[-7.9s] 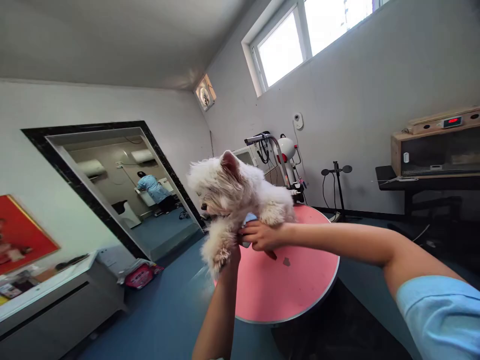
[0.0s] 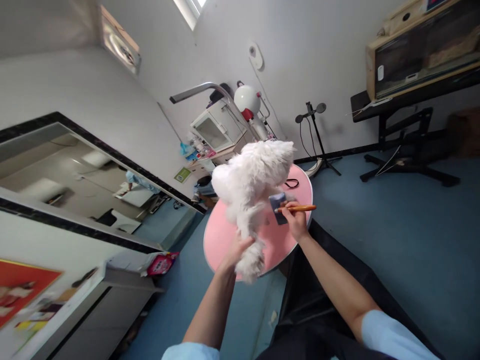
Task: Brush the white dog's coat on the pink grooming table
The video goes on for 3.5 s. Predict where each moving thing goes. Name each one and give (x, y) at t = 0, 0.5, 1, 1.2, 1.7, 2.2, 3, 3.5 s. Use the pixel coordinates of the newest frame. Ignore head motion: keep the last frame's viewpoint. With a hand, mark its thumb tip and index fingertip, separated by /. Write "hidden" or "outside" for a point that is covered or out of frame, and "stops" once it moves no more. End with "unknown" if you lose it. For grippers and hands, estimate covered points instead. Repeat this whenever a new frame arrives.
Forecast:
slicker brush with wooden handle: (288, 208) (274, 210) (270, 203) (261, 209) (263, 214) (282, 201) (284, 196) (278, 197)
right hand: (275, 214)/(278, 213) (266, 213)/(269, 212) (268, 205)/(271, 205) (261, 208)/(264, 207) (263, 209)/(267, 208) (272, 201)/(276, 201) (272, 200)/(275, 200) (267, 201)/(270, 201)

